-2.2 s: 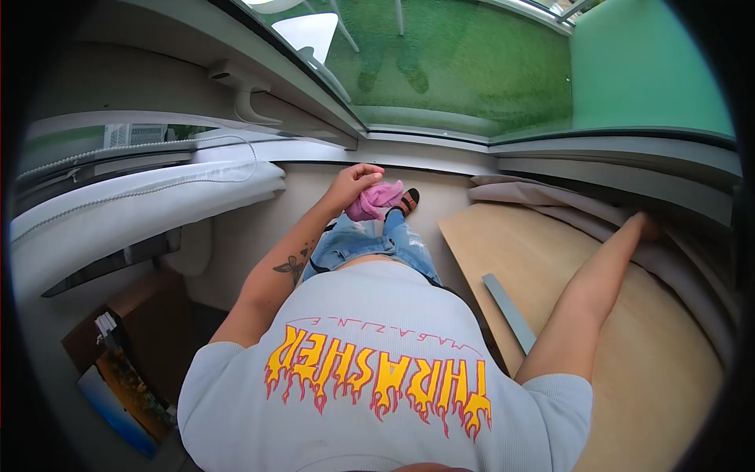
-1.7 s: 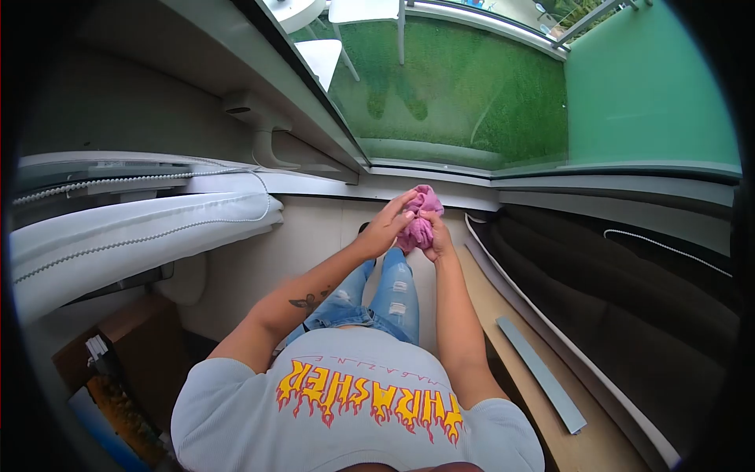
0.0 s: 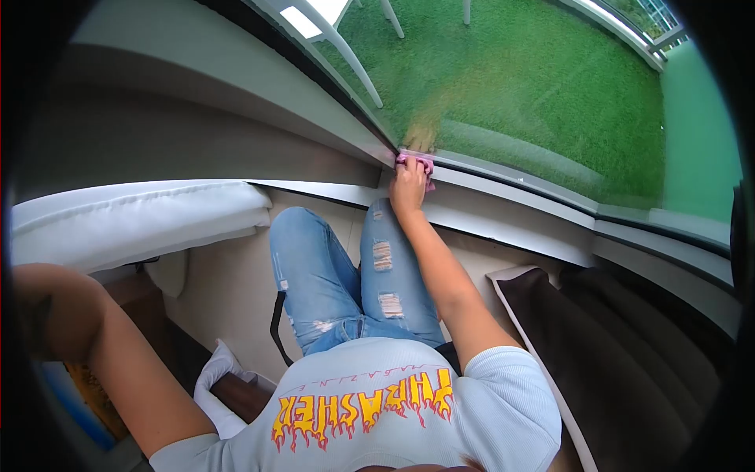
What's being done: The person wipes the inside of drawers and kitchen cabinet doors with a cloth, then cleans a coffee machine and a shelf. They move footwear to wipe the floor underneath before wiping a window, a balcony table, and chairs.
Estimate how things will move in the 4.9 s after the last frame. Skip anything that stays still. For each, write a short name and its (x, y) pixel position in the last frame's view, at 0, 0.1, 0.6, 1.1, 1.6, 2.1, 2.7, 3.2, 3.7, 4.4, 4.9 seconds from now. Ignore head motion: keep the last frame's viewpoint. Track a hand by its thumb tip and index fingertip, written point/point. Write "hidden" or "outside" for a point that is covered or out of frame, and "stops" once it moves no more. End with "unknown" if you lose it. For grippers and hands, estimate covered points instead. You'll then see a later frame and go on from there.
pink cleaning cloth: hidden hidden hidden (395, 164) (66, 92) hidden (724, 326) hidden hidden hidden outside

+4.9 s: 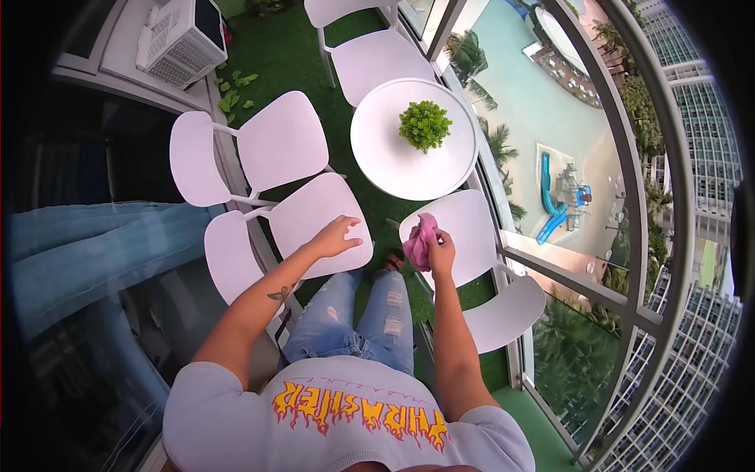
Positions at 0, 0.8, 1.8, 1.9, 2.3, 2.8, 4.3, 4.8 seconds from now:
pink cleaning cloth: (421, 242) (455, 147) (457, 113) (432, 107) (408, 89) (458, 120) (458, 134) (396, 110)
small green plant in blue pot: (423, 126) (422, 127) (351, 141) (355, 143) (363, 142) (356, 130) (352, 124) (345, 120)
left hand: (360, 239)/(358, 218) (418, 139)/(412, 122) (357, 164)/(343, 147) (361, 166)/(346, 150) (372, 163)/(358, 150) (371, 147)/(361, 141) (364, 142)/(358, 137) (357, 136)/(351, 130)
right hand: (427, 234)/(430, 231) (441, 148)/(448, 133) (454, 115)/(454, 105) (428, 116)/(425, 102) (399, 96)/(395, 81) (442, 117)/(451, 103) (446, 139)/(457, 119) (383, 118)/(384, 100)

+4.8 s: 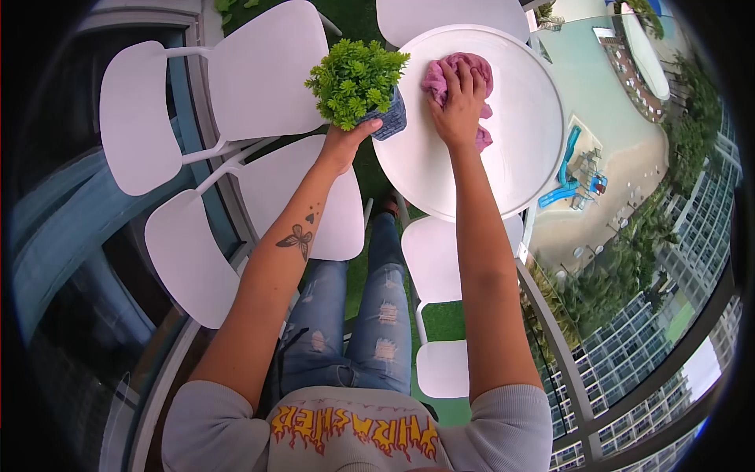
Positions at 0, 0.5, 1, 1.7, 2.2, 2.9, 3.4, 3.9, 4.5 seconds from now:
pink cleaning cloth: (460, 85) (527, 177) (426, 78) (550, 198) (479, 179) (344, 219) (271, 188) (334, 150) (350, 145)
small green plant in blue pot: (361, 88) (357, 87) (321, 81) (442, 102) (478, 126) (488, 125) stops
left hand: (377, 117)/(371, 95) (378, 114)/(372, 95) (337, 98)/(350, 84) (439, 133)/(426, 108) (460, 137)/(458, 110) (178, 264)/(148, 264) (186, 255)/(185, 251) stops
right hand: (432, 90)/(444, 60) (515, 187)/(520, 161) (406, 89)/(403, 61) (558, 194)/(565, 185) (459, 189)/(479, 168) (348, 228)/(346, 211) (264, 205)/(258, 184) (325, 150)/(333, 133) (335, 147)/(342, 130)

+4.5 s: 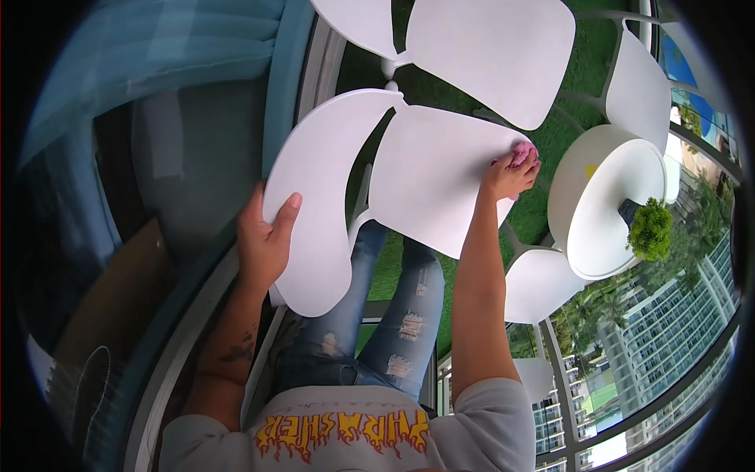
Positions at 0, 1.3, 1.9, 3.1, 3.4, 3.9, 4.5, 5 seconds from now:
pink cleaning cloth: (523, 156) outside (491, 44) (441, 100) (501, 270) (530, 269) (549, 272) (514, 301)
left hand: (296, 189)/(288, 180) outside outside outside unknown
right hand: (503, 147)/(523, 137) outside (480, 60)/(477, 33) (449, 113)/(450, 94) (505, 271)/(514, 265) (518, 266)/(532, 259) (538, 271)/(550, 265) (506, 292)/(521, 292)

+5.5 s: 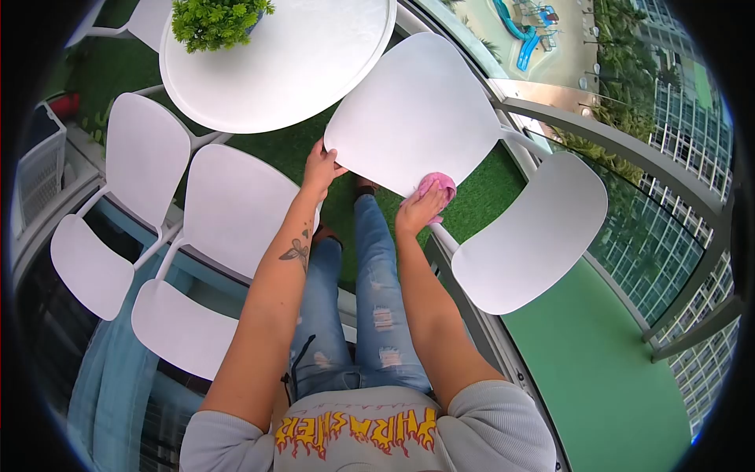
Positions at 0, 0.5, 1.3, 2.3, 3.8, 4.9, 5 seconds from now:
pink cleaning cloth: (435, 192) (386, 151) (383, 160) hidden (131, 14) outside outside
left hand: (335, 146)/(331, 135) (333, 146)/(329, 134) (303, 194)/(298, 176) (154, 154)/(164, 142) (163, 59)/(162, 58) stops
right hand: (419, 188)/(440, 178) (368, 163)/(371, 141) (386, 175)/(370, 164) unknown

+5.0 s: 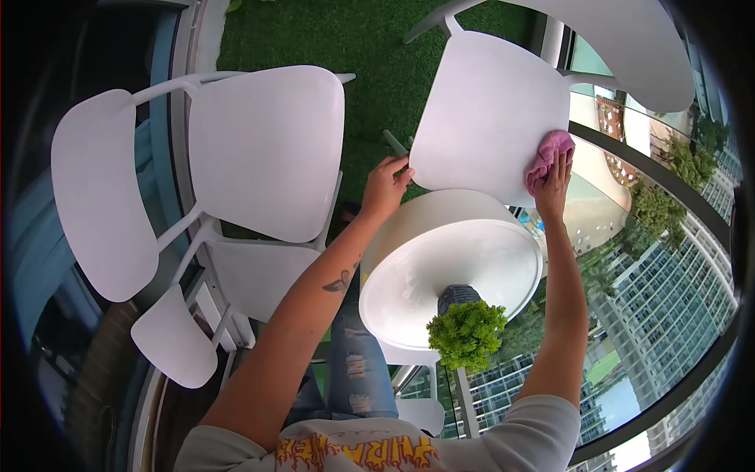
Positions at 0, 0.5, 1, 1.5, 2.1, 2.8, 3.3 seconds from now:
pink cleaning cloth: (550, 160) (487, 154) (585, 245) (505, 467) (368, 435) (357, 441) (292, 432)
left hand: (414, 167)/(414, 154) (413, 169)/(411, 157) (333, 232)/(334, 209) (240, 363)/(245, 348) (324, 417)/(329, 408) (204, 387)/(202, 380) (215, 462)/(218, 455)
right hand: (545, 174)/(557, 145) (491, 183)/(476, 147) (595, 250)/(604, 231) outside (387, 435)/(378, 424) (363, 438)/(353, 433) (294, 435)/(291, 428)

